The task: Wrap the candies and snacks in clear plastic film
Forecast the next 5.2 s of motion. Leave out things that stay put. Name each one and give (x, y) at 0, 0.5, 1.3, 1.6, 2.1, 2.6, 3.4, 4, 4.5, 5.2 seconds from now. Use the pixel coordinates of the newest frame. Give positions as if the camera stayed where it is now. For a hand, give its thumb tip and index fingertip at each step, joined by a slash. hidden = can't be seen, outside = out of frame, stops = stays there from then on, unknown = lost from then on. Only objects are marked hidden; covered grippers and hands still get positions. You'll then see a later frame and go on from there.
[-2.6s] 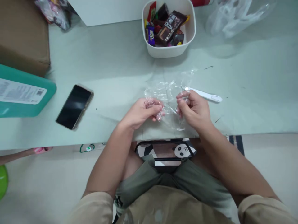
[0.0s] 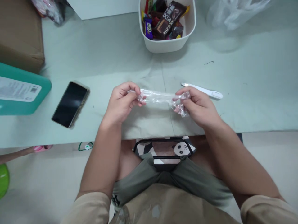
clear plastic film: (161, 98) (157, 126) (168, 107) (162, 116) (166, 108) (165, 111) hidden hidden hidden hidden
left hand: (142, 93)/(136, 94) (150, 116)/(136, 112) (164, 114)/(166, 116) (165, 108)/(166, 107) (169, 113)/(168, 106) (172, 103)/(166, 112) (142, 82)/(148, 89) (83, 71)/(104, 82) (39, 81)/(70, 87) (24, 78)/(22, 82)
right hand: (178, 100)/(175, 96) (163, 125)/(152, 118) (166, 107)/(158, 103) (162, 121)/(165, 130) (162, 112)/(167, 113) (161, 113)/(155, 103) (213, 55)/(209, 32) (157, 153)/(157, 154) (134, 165)/(136, 166) (59, 24)/(55, 16)

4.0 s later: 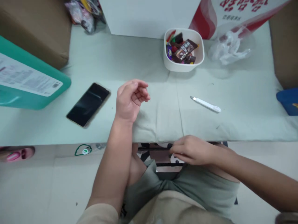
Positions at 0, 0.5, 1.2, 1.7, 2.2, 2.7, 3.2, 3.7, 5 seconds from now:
yellow and brown snack packets: (88, 6) (88, 6) (88, 11) (123, 45) (172, 94) (176, 92) (169, 96) (172, 98) (179, 101)
white utility knife: (206, 105) (206, 105) (206, 105) (206, 105) (206, 105) (203, 103) (182, 112) (183, 111) (217, 101)
left hand: (138, 78)/(144, 88) (105, 81)/(120, 89) (77, 76)/(82, 80) (66, 68)/(83, 84) (174, 92)/(167, 88) (176, 89)/(170, 87) (171, 92)/(166, 90) (174, 95)/(170, 91) (176, 94)/(176, 89)
right hand: (174, 154)/(171, 156) (153, 165)/(153, 167) (93, 36)/(91, 30) unknown

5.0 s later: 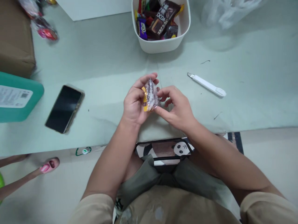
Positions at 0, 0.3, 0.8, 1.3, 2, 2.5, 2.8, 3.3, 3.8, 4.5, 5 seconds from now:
yellow and brown snack packets: (150, 95) (158, 94) (154, 89) (122, 80) (147, 88) (158, 97) (155, 103) (155, 98) (157, 89) (151, 91) (165, 107)
clear plastic film: (152, 95) (162, 90) (158, 94) (141, 98) (160, 106) (162, 111) (158, 114) (159, 107) (164, 95) (162, 102) (168, 102)
left hand: (148, 86)/(147, 78) (153, 80)/(155, 85) (143, 74)/(154, 81) (105, 67)/(121, 67) (151, 79)/(143, 85) (162, 91)/(161, 83) (163, 93)/(163, 93) (156, 87)/(155, 89) (167, 95)/(156, 83) (160, 94)/(150, 84) (167, 115)/(166, 98)
right hand: (152, 107)/(156, 99) (157, 99)/(165, 92) (165, 98)/(166, 101) (157, 116)/(157, 119) (166, 92)/(170, 100) (166, 94)/(174, 93) (168, 95)/(174, 103) (163, 98)/(171, 97) (170, 95)/(174, 92) (170, 94)/(171, 87) (179, 82)/(178, 89)

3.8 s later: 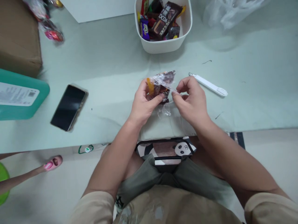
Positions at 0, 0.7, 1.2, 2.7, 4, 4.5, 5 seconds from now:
yellow and brown snack packets: (159, 88) (153, 90) (166, 106) (164, 100) (167, 93) (178, 32) (160, 15)
clear plastic film: (166, 95) (163, 101) (170, 101) (164, 92) (141, 96) (132, 85) (129, 104)
left hand: (168, 94)/(157, 82) (162, 93)/(152, 84) (168, 114)/(168, 98) (161, 94)/(164, 88) (126, 69)/(134, 84) (117, 69)/(121, 80) (136, 79)/(134, 90)
right hand: (171, 95)/(175, 91) (171, 93)/(172, 86) (180, 82)/(179, 88) (160, 97)/(163, 90) (167, 84)/(161, 89) (170, 6)/(167, 16) (144, 94)/(148, 53)

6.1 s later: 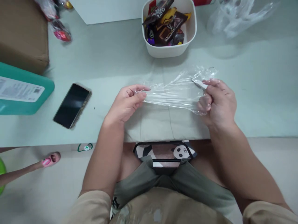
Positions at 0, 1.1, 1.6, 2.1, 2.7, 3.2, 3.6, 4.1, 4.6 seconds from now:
clear plastic film: (175, 93) (164, 104) (158, 127) (152, 102) (160, 118) (173, 99) (170, 99) (190, 82) hidden
left hand: (148, 94)/(149, 90) (125, 81)/(130, 96) (150, 112)/(138, 109) (137, 90)/(130, 89) (163, 106)/(162, 103) (174, 105)/(169, 100) (174, 99)/(169, 97) (163, 94)/(171, 86) (153, 82)/(167, 93)
right hand: (202, 84)/(206, 84) (209, 91)/(199, 99) (175, 120)/(157, 110) (165, 122)/(165, 131) (161, 126)/(158, 127) (173, 100)/(173, 105) (168, 106)/(168, 104) (188, 81)/(186, 78) (235, 0)/outside

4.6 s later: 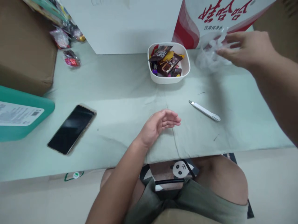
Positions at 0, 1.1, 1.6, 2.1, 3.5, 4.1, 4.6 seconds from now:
white utility knife: (205, 111) (205, 111) (205, 111) (203, 108) (184, 119) (181, 116) (179, 116)
bundle of red, pink and dark candies: (72, 59) (71, 64) (141, 117) (163, 116) (165, 112) (165, 110) (162, 107)
left hand: (168, 108)/(177, 116) (82, 109)/(76, 106) (143, 113)/(138, 105) (160, 115)/(164, 103) (163, 107)/(161, 99) (167, 110)/(157, 97) (165, 108)/(151, 93)
right hand: (217, 52)/(225, 40) (70, 71)/(62, 59) (142, 123)/(134, 107) (197, 111)/(198, 102) (185, 122)/(175, 116) (182, 120)/(174, 113) (181, 120)/(173, 114)

